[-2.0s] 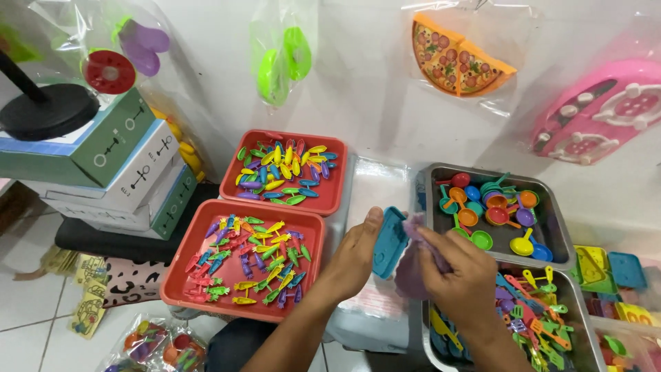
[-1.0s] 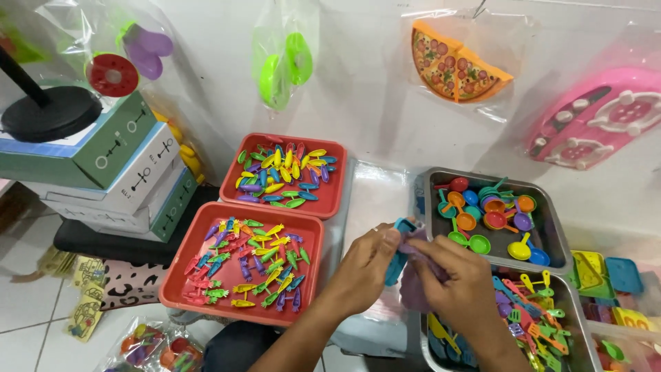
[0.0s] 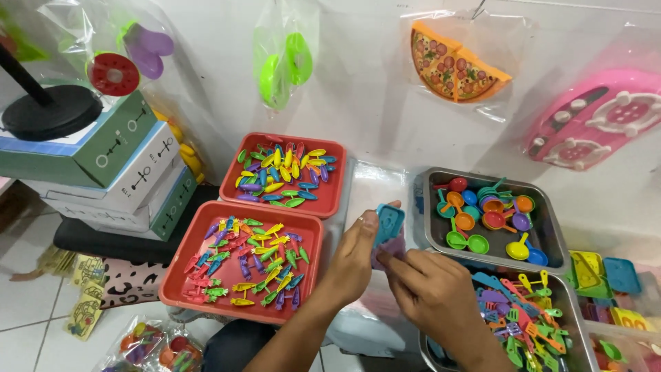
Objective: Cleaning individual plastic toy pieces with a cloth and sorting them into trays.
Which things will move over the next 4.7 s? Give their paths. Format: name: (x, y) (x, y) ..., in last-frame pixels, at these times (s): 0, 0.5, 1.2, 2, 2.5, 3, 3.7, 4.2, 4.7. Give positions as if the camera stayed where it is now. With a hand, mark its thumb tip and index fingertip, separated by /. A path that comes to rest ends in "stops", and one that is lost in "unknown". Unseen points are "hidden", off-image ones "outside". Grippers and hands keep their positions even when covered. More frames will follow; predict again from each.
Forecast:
blue toy stove: (387, 228) (399, 240) (392, 222) (383, 230) (387, 228) (351, 250) stops
purple cleaning cloth: (393, 251) (396, 317) (412, 254) (403, 249) (443, 255) (443, 277) (356, 215) (318, 194) (347, 213)
left hand: (372, 218)/(398, 207) (399, 269)/(411, 211) (374, 227)/(398, 208) (380, 226)/(406, 216) (404, 232)/(382, 204) (424, 264)/(413, 222) (339, 207)/(340, 193) (297, 171)/(297, 164) unknown
right hand: (393, 272)/(384, 258) (402, 277)/(391, 265) (403, 268)/(400, 245) (407, 279)/(393, 256) (460, 237)/(450, 217) (465, 250)/(453, 237) (582, 310)/(594, 291) outside outside/(609, 368)

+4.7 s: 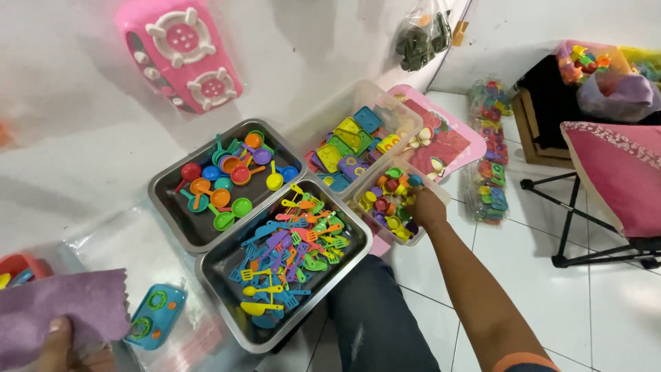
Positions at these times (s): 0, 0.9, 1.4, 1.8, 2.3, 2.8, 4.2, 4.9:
purple cleaning cloth: (79, 317) (125, 344) (102, 359) outside (68, 354) (109, 323) (114, 327) (155, 300)
yellow toy pot: hidden (158, 280) (77, 336) (93, 314) (104, 302) (88, 312) hidden hidden
right hand: (406, 208)/(408, 193) (174, 291)/(161, 269) (108, 346)/(75, 316) (120, 328)/(92, 292) (133, 317)/(103, 284) (114, 330)/(85, 284) outside/(60, 341) outside/(108, 331)

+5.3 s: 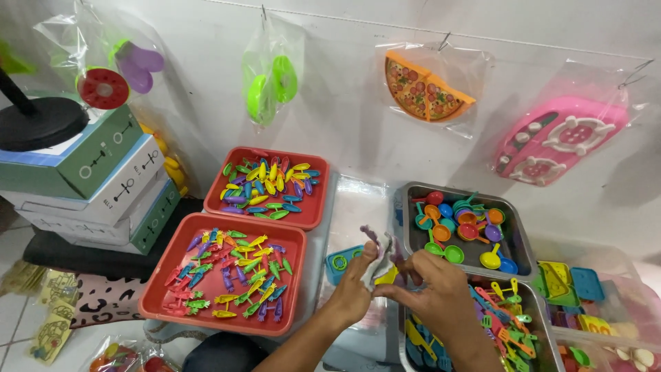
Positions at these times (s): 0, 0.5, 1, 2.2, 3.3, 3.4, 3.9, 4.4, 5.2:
purple cleaning cloth: (379, 256) (380, 255) (385, 233) (331, 215) (345, 215) (344, 215) (347, 218) (353, 218) (379, 222)
yellow toy pot: (387, 275) (395, 272) (410, 244) (352, 260) stops
teal toy frying pan: hidden hidden hidden hidden hidden hidden hidden (471, 213) (396, 226)
left hand: (383, 271)/(384, 254) (380, 248)/(385, 267) (368, 242)/(378, 264) (322, 209)/(321, 217) (341, 219)/(349, 220) (341, 219)/(349, 220) (345, 222)/(350, 220) (350, 223)/(348, 215) (367, 244)/(369, 257)
right hand: (373, 296)/(405, 281) (383, 293)/(393, 260) (401, 260)/(411, 231) (465, 242)/(464, 234) (478, 230)/(474, 215) (480, 232)/(475, 223) (475, 234)/(473, 222) (470, 219)/(471, 201) (399, 246)/(397, 244)

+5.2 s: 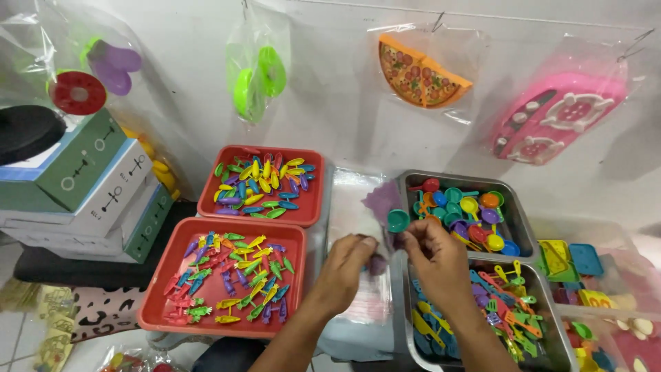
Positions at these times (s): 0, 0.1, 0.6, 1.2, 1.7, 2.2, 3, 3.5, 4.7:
purple cleaning cloth: (380, 219) (386, 231) (398, 261) (374, 244) (384, 263) (395, 285) (389, 253) (395, 273) (330, 211)
teal toy frying pan: (398, 221) (402, 221) (402, 249) (392, 250) (396, 244) (397, 242) (399, 239) hidden (395, 255)
left hand: (369, 243)/(372, 255) (364, 246)/(385, 237) (382, 256)/(388, 243) (372, 245)/(371, 227) (371, 263)/(376, 253) (383, 279)/(382, 275) (384, 255)/(390, 242) (391, 278)/(400, 262) (310, 209)/(330, 206)
right hand: (402, 242)/(400, 239) (408, 240)/(407, 240) (420, 261)/(415, 260) (404, 263)/(404, 259) (420, 249)/(417, 249) (395, 267)/(397, 266) (397, 282)/(395, 270) (413, 261)/(411, 247) (398, 244)/(400, 240)

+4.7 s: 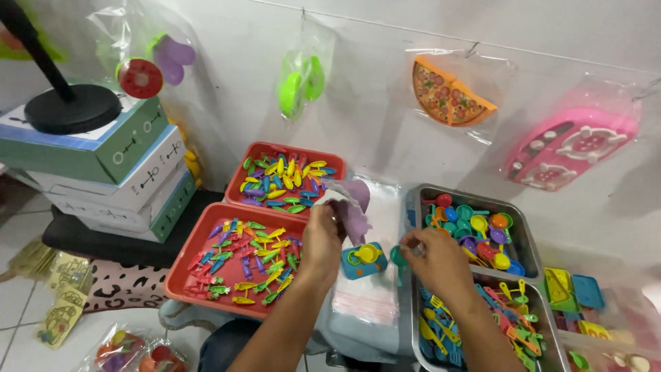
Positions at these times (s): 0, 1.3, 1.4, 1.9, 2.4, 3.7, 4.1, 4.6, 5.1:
purple cleaning cloth: (348, 207) (360, 222) (362, 222) (404, 245) (393, 239) (412, 274) (412, 274) (416, 274) (405, 262)
teal toy frying pan: (399, 257) hidden hidden (366, 226) stops
purple toy utensil set: hidden (469, 301) (472, 303) (441, 256) (423, 247) hidden hidden (421, 246) (424, 245)
left hand: (329, 202)/(348, 202) (366, 220)/(355, 210) (368, 221)/(356, 210) (393, 241)/(386, 239) (392, 248)/(382, 251) (407, 259)/(403, 261) (407, 258)/(406, 261) (413, 265)/(415, 260) (403, 248)/(402, 252)
right hand: (406, 246)/(407, 242) (462, 310)/(462, 296) (466, 308)/(465, 299) (461, 253)/(457, 243) (426, 239)/(422, 230) (424, 248)/(420, 237) (422, 254)/(412, 242) (424, 257)/(419, 247) (422, 259)/(414, 243)

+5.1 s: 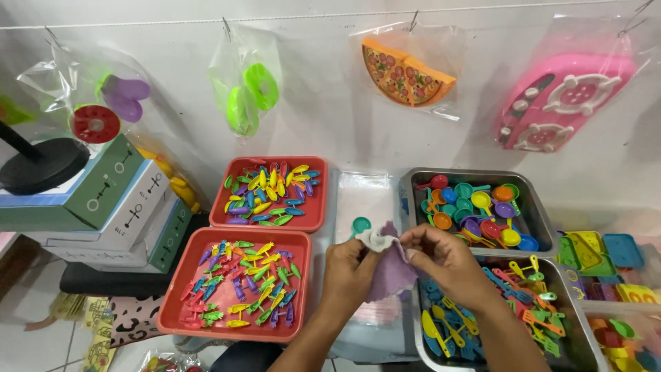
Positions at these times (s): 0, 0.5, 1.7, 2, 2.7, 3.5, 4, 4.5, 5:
purple cleaning cloth: (389, 263) (385, 252) (385, 258) (387, 262) (385, 263) (386, 262) (383, 238) (387, 256) (386, 254)
purple toy utensil set: (412, 241) (416, 239) (402, 241) (406, 245) (404, 242) (407, 237) (423, 213) (404, 221) (399, 221)
left hand: (384, 249)/(385, 253) (370, 240)/(379, 243) (381, 246)/(385, 235) (381, 253)/(385, 247) (387, 250)/(390, 244) (383, 239)/(388, 237) (350, 230)/(380, 218) (354, 252)/(382, 233) (383, 256)/(383, 236)
right hand: (411, 257)/(400, 240) (433, 239)/(430, 228) (416, 247)/(418, 237) (418, 248)/(419, 237) (416, 248)/(416, 238) (425, 245)/(420, 235) (450, 225)/(447, 216) (424, 234)/(423, 224) (417, 238)/(419, 228)

